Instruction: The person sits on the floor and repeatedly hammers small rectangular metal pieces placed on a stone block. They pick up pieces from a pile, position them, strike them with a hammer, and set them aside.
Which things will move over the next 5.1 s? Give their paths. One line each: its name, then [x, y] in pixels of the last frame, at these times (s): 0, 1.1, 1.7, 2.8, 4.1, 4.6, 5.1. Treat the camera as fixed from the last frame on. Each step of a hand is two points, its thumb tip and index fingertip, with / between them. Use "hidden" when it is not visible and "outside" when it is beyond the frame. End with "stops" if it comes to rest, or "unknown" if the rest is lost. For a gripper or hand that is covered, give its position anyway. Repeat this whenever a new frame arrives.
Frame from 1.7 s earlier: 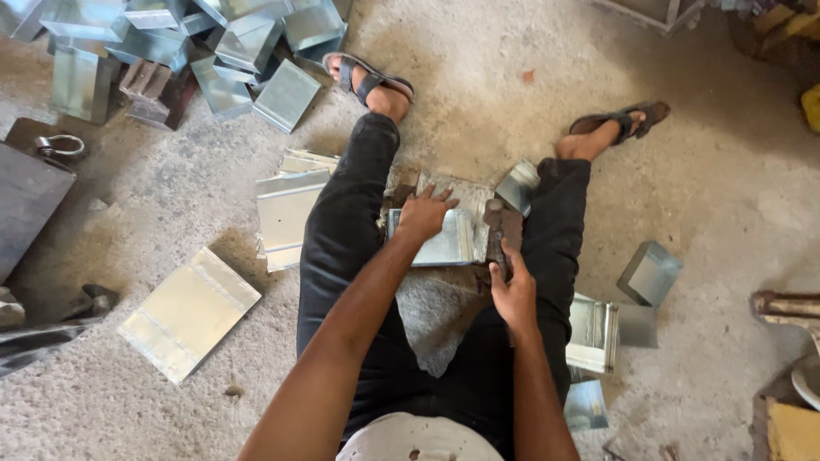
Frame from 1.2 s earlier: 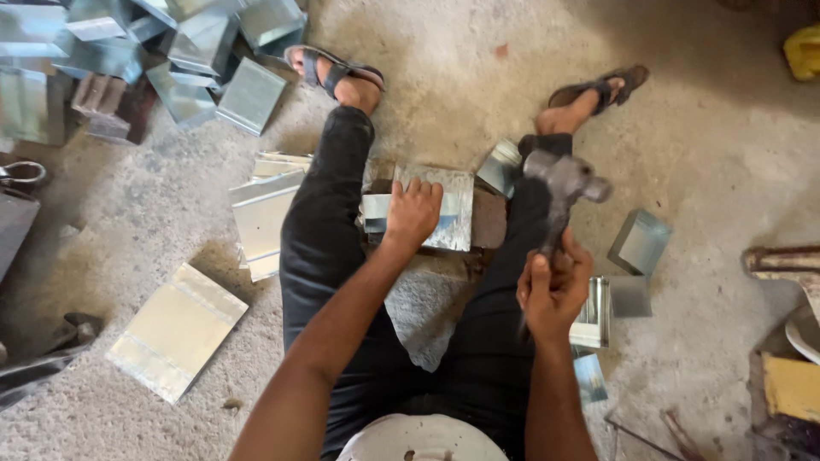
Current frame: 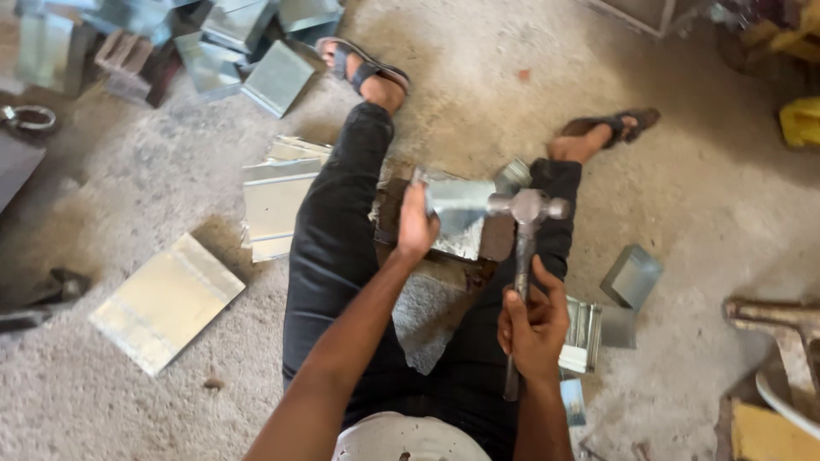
ball-peen hammer: [523, 266] [484, 249] [495, 238] [478, 284] [490, 318] [597, 299] [483, 322]
small rectangular sheet-metal box: [459, 202] [459, 218] [411, 225] [425, 202] [425, 227] [478, 212] [479, 210]
left hand: [428, 212]/[426, 184] [439, 219]/[440, 199] [440, 198]/[441, 196] [456, 232]/[446, 216] [468, 195]/[446, 203] [437, 192]/[436, 219] [447, 197]/[445, 215]
right hand: [513, 292]/[533, 259] [476, 263]/[487, 232] [491, 244]/[500, 222] [467, 292]/[489, 263] [482, 323]/[494, 295] [563, 332]/[603, 320] [481, 341]/[492, 310]

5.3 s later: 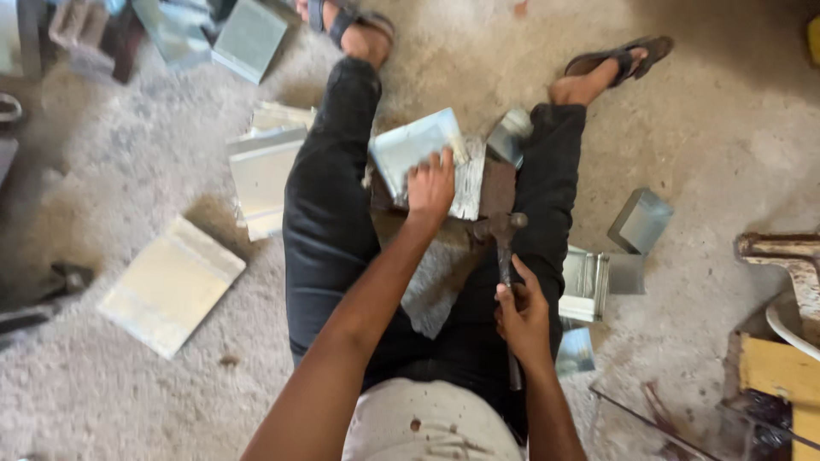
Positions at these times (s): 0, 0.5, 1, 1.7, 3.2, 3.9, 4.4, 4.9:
ball-peen hammer: [506, 279] [493, 252] [505, 253] [509, 258] [508, 205] [499, 225] [535, 234] [502, 213]
small rectangular sheet-metal box: [418, 152] [445, 185] [440, 220] [446, 211] [480, 182] [480, 184] [435, 184] [409, 203]
left hand: [452, 165]/[447, 152] [455, 202]/[487, 187] [452, 201]/[459, 186] [440, 181]/[461, 168] [454, 200]/[451, 174] [452, 195]/[450, 173] [448, 184]/[452, 172] [440, 175]/[440, 172]
right hand: [500, 293]/[511, 264] [484, 258]/[501, 233] [495, 256]/[515, 236] [500, 259]/[515, 238] [501, 235]/[524, 193] [490, 250]/[510, 213] [527, 250]/[547, 216] [496, 219]/[506, 189]

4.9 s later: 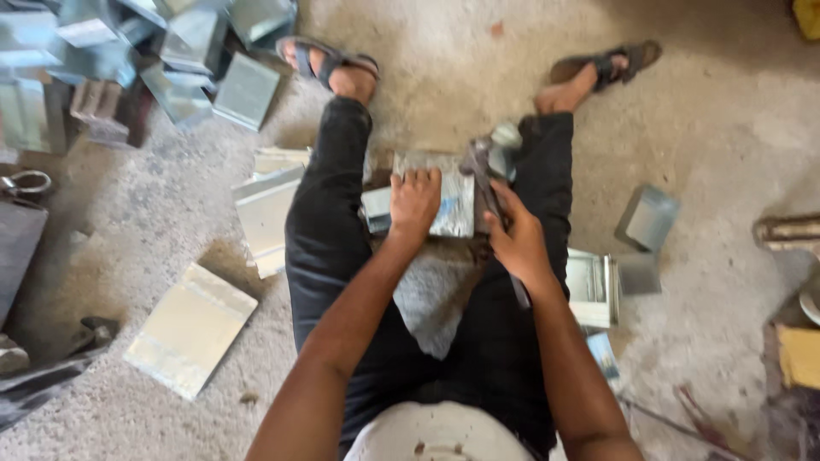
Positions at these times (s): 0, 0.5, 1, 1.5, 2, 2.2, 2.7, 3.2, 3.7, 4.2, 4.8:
ball-peen hammer: [493, 207] [497, 231] [476, 250] [476, 252] [458, 213] [460, 218] [492, 240] [495, 236] [504, 232] [487, 270] [446, 247]
small rectangular sheet-metal box: [405, 209] [409, 209] [410, 193] [425, 164] [428, 157] [424, 164] [408, 174] [403, 169] [417, 194] [472, 167] [461, 170]
left hand: [432, 177]/[432, 174] [426, 180]/[428, 166] [377, 188]/[365, 152] [463, 153]/[465, 138] [463, 129]/[458, 130] [445, 165]/[455, 136] [371, 168]/[359, 140] [435, 200]/[424, 191] [445, 165]/[423, 180] [436, 157]/[437, 168] [419, 164]/[423, 179]
right hand: [487, 214]/[494, 184] [489, 238]/[501, 212] [464, 253]/[480, 230] [467, 256]/[478, 234] [452, 215]/[458, 196] [455, 221]/[461, 200] [478, 230]/[494, 215] [477, 236]/[496, 224] [486, 240]/[512, 218] [480, 283]/[493, 256] [455, 271]/[466, 238]

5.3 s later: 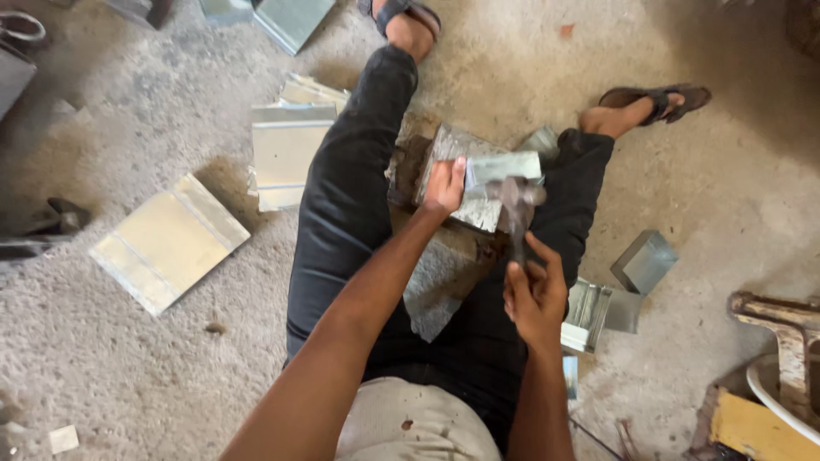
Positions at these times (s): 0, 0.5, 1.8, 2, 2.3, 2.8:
ball-peen hammer: [518, 243] [504, 253] [515, 251] stops
small rectangular sheet-metal box: [501, 172] [450, 193] hidden hidden hidden hidden
left hand: [464, 154]/[461, 171] [468, 181]/[460, 169] [435, 222]/[440, 219] [424, 211]/[428, 209] [414, 215]/[419, 213] [409, 196]/[411, 196]
right hand: [512, 263]/[527, 233] [482, 252]/[503, 241] [599, 281]/[601, 276] [564, 316]/[579, 311] [567, 309]/[577, 305] [544, 157]/[555, 145]

